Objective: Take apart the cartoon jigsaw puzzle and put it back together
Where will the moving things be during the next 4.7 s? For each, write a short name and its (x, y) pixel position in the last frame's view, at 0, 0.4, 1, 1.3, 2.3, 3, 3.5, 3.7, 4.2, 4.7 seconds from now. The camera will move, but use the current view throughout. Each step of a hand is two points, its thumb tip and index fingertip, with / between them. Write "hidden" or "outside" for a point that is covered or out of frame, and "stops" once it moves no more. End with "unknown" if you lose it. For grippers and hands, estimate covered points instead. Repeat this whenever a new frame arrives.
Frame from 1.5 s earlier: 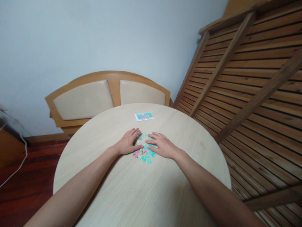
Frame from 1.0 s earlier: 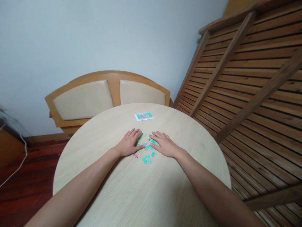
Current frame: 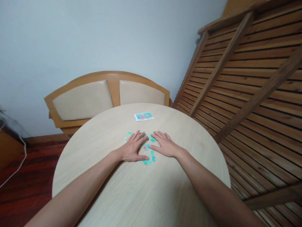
pile of colorful jigsaw pieces: (148, 147) (145, 142) (149, 141) (147, 139) (147, 142) (144, 144) stops
left hand: (148, 159)/(148, 137) (141, 140)/(140, 132) (148, 153)/(152, 149) (148, 156)/(150, 155) (143, 148)/(144, 149) (135, 140)/(139, 140) (137, 146)/(140, 146) (138, 146)/(140, 146) (134, 141)/(137, 139) (137, 140)/(138, 132)
right hand: (150, 147)/(150, 135) (152, 147)/(151, 136) (154, 141)/(152, 137) (152, 145)/(151, 137) (155, 149)/(152, 141) (152, 150)/(147, 145) (150, 152)/(146, 148) (147, 157)/(142, 145) (148, 154)/(146, 139) (145, 155)/(146, 137)

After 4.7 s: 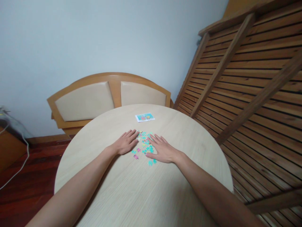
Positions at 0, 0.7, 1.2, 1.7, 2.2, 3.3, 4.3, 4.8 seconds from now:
pile of colorful jigsaw pieces: (144, 145) (147, 140) (150, 136) (146, 137) (146, 132) (148, 131) (147, 132) (146, 130)
left hand: (138, 141)/(139, 133) (134, 133)/(136, 129) (136, 136)/(138, 130) (143, 142)/(139, 130) (145, 135)/(143, 127) (143, 135)/(141, 133) (141, 141)/(144, 141) (147, 145)/(144, 149)
right hand: (146, 157)/(147, 139) (134, 178)/(128, 157) (138, 156)/(137, 139) (144, 149)/(148, 131) (144, 141)/(144, 127) (154, 136)/(156, 127) (154, 140)/(158, 130) (155, 141)/(151, 133)

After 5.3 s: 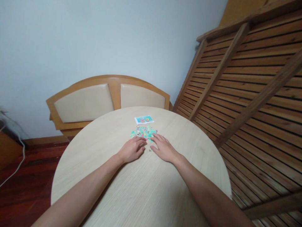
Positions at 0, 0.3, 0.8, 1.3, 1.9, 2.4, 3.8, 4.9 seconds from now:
left hand: (144, 148)/(148, 145) (144, 149)/(149, 143) (144, 147)/(147, 142) (144, 147)/(145, 141) (146, 152)/(151, 148) (148, 147)/(150, 138) (126, 132)/(125, 133) (145, 148)/(149, 147)
right hand: (152, 147)/(150, 139) (151, 147)/(154, 134) (147, 148)/(150, 134) (146, 148)/(149, 135) (149, 152)/(149, 141) (151, 148)/(150, 140) (155, 149)/(155, 142) (154, 154)/(152, 151)

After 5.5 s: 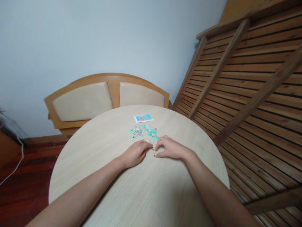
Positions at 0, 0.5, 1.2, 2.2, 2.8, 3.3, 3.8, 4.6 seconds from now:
yellow-green jigsaw piece: (149, 141) (149, 141) (149, 141) (150, 141) (156, 147) stops
left hand: (145, 151)/(154, 149) (144, 154)/(156, 154) (144, 155)/(156, 154) (145, 156)/(155, 157) (143, 154)/(152, 154) (145, 155)/(154, 154) stops
right hand: (156, 157)/(155, 153) (155, 154)/(155, 152) (154, 154)/(155, 153) (153, 145)/(148, 142) (157, 150)/(157, 145) (157, 150)/(154, 148) (157, 150)/(154, 147) (156, 143)/(154, 139)

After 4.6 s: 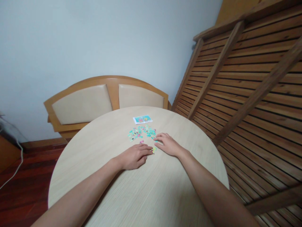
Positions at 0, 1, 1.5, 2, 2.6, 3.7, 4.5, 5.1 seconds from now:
left hand: (146, 157)/(154, 155) (144, 155)/(151, 154) (145, 156)/(152, 154) (145, 157)/(152, 154) (145, 158)/(152, 153) (141, 147)/(143, 145) (147, 157)/(152, 154) (147, 157)/(152, 153)
right hand: (155, 144)/(153, 140) (156, 151)/(156, 150) (158, 146)/(158, 146) (152, 141)/(150, 136) (153, 142)/(151, 136) (158, 140)/(157, 134) (156, 149)/(158, 148) (161, 155)/(159, 149)

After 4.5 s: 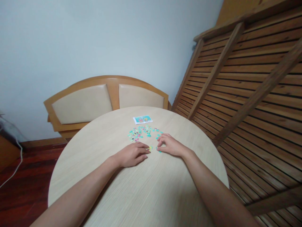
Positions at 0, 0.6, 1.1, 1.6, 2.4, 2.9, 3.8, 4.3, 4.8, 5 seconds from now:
turquoise jigsaw piece: (159, 151) (159, 152) (157, 150) (155, 151) (155, 151) (154, 151) stops
right hand: (157, 149)/(158, 149) (162, 155)/(159, 149) (157, 151)/(156, 148) (155, 152)/(154, 151) (156, 155)/(154, 150) (155, 154)/(154, 151) (153, 153)/(152, 149) (152, 153)/(152, 149) (163, 146)/(162, 145) (160, 149)/(157, 149)

